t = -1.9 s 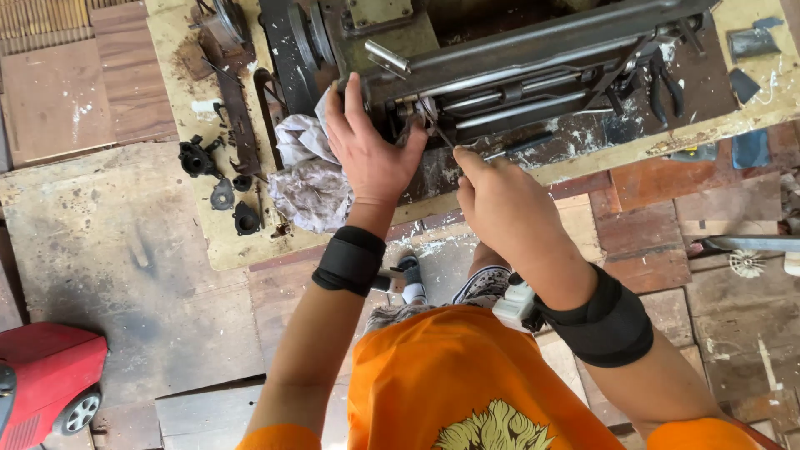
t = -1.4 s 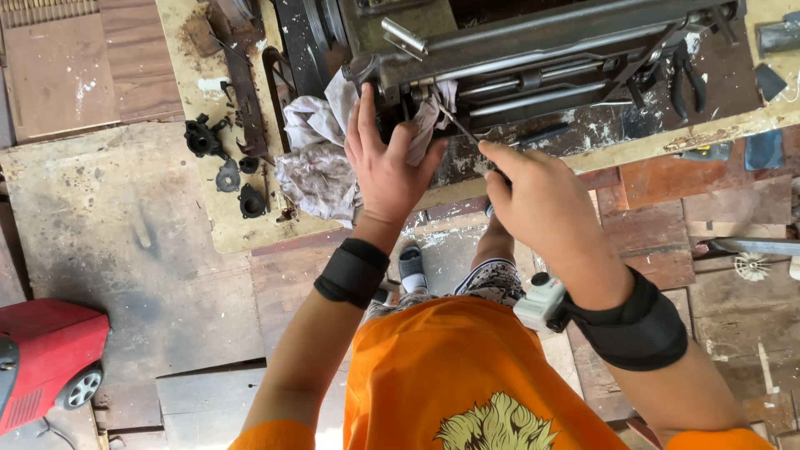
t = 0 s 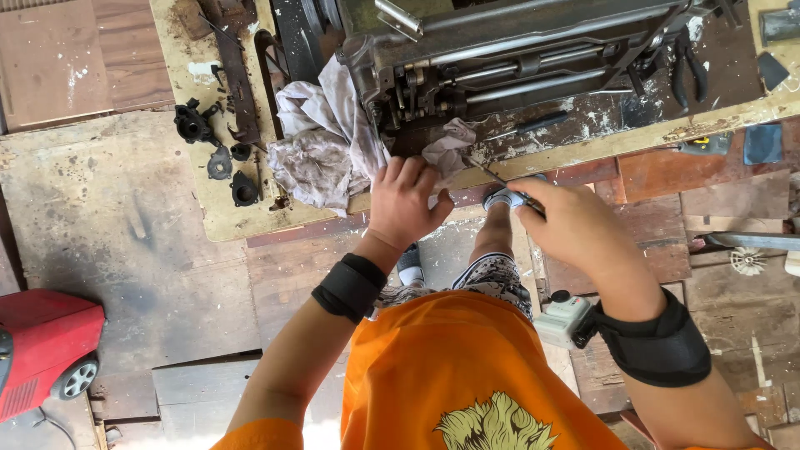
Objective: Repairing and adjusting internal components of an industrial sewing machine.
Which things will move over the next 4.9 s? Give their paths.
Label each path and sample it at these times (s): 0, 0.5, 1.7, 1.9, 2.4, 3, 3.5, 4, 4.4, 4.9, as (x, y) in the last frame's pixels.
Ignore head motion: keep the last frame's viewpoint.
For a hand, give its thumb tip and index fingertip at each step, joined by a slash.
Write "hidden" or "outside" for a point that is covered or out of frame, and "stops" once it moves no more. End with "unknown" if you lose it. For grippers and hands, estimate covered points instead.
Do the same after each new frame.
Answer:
yellow-and-black handled screwdriver: (511, 188) (487, 191) (473, 176) (452, 171) (456, 175) (464, 175) (463, 182) (432, 154) (437, 143) (461, 179)
left hand: (440, 190)/(432, 178) (431, 172)/(431, 160) (433, 184)/(429, 149) (432, 185)/(421, 153) (434, 183)/(422, 149) (439, 186)/(434, 148) (424, 181)/(418, 150) (419, 180)/(409, 131) (418, 182)/(407, 125) (440, 197)/(434, 141)
right hand: (518, 208)/(513, 183) (495, 212)/(489, 186) (469, 196)/(465, 168) (459, 197)/(451, 171) (464, 200)/(455, 172) (468, 198)/(463, 172) (466, 207)/(460, 179) (433, 186)/(433, 155) (439, 176)/(439, 143) (470, 205)/(462, 176)

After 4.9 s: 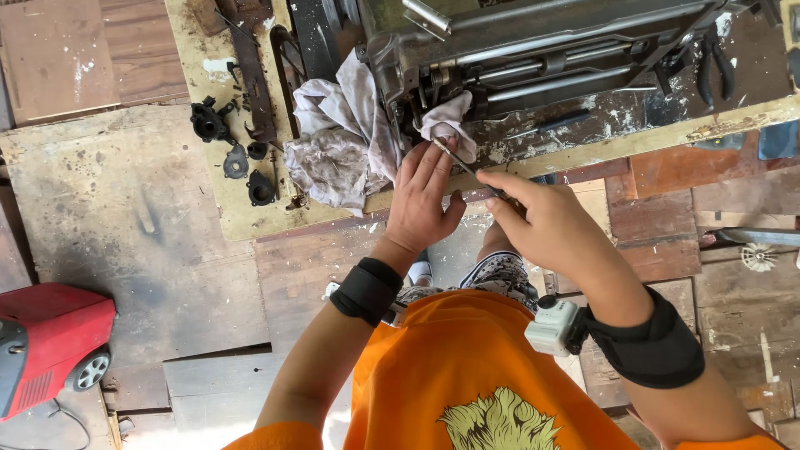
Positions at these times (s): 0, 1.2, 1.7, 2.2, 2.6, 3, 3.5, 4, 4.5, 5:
yellow-and-black handled screwdriver: (480, 179) (470, 118) (472, 119) (458, 116) (496, 173) (470, 169) (454, 143) (449, 146) (451, 150) (433, 145)
left hand: (455, 196)/(451, 139) (453, 163)/(444, 109) (447, 177)/(446, 133) (447, 177)/(445, 128) (430, 179)/(431, 153) (437, 177)/(429, 138) (436, 180)/(429, 133) (437, 186)/(430, 136) (432, 180)/(415, 130) (431, 177)/(414, 133)
right hand: (490, 205)/(481, 176) (483, 141)/(474, 116) (481, 146)/(474, 120) (465, 146)/(457, 123) (506, 195)/(500, 164) (477, 199)/(475, 167) (456, 186)/(457, 146) (453, 188)/(453, 151) (456, 188)/(455, 153) (440, 180)/(434, 146)

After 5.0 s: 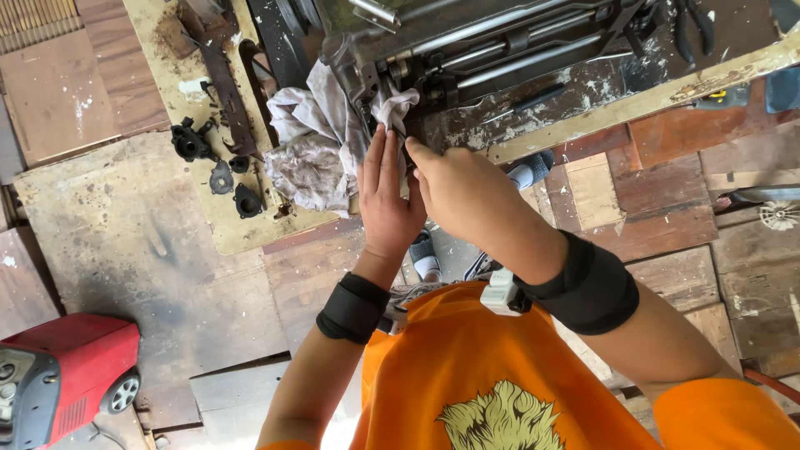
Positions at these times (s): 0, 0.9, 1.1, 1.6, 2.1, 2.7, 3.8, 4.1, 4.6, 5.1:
stained white rag: (326, 144) (332, 138) (330, 142) (329, 143) (332, 131) (328, 136) (318, 123) (309, 122) (292, 126) (292, 126)
yellow-and-black handled screwdriver: (406, 141) (481, 178) (502, 180) (512, 149) (504, 164) (414, 191) (411, 184) (370, 155) (380, 170) (380, 170)
left hand: (412, 173)/(389, 132) (406, 192)/(408, 179) (411, 193)/(410, 180) (413, 173)/(408, 157) (311, 150)/(316, 147) (312, 156)/(297, 136) (313, 140)/(301, 131) (312, 139)/(280, 112) (377, 34)/outside (402, 5)/outside
right hand: (417, 175)/(408, 142) (497, 201)/(481, 177) (519, 201)/(504, 176) (523, 179)/(519, 147) (516, 190)/(507, 160) (423, 213)/(418, 191) (413, 195)/(416, 178) (363, 184)/(371, 165) (462, 136)/(465, 128) (523, 123)/(517, 96)

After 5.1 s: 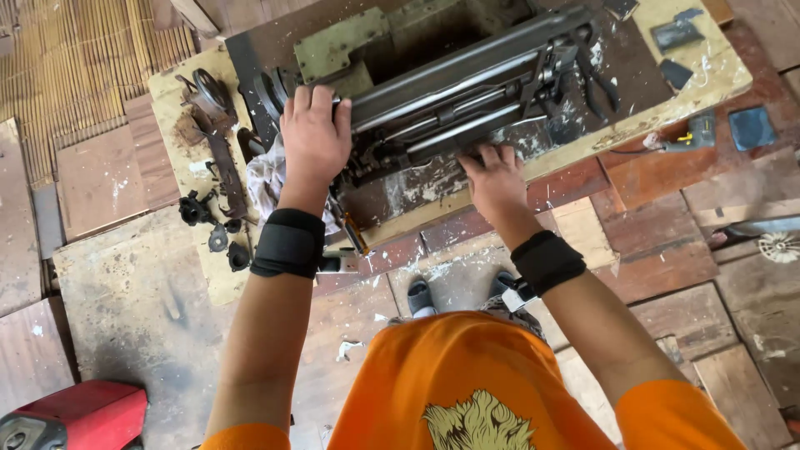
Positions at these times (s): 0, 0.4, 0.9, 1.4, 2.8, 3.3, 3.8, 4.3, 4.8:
black-handled screwdriver: (472, 157) (484, 170) (597, 127) (584, 109) (573, 100) stops
left hand: (345, 100)/(331, 92) (350, 104)/(336, 95) (494, 45)/(478, 30) (504, 1)/(482, 11) (485, 23)/(465, 47) stops
right hand: (470, 178)/(460, 157) (483, 181)/(482, 167) (587, 143)/(581, 143) (578, 126)/(561, 137) (552, 121)/(548, 128) stops

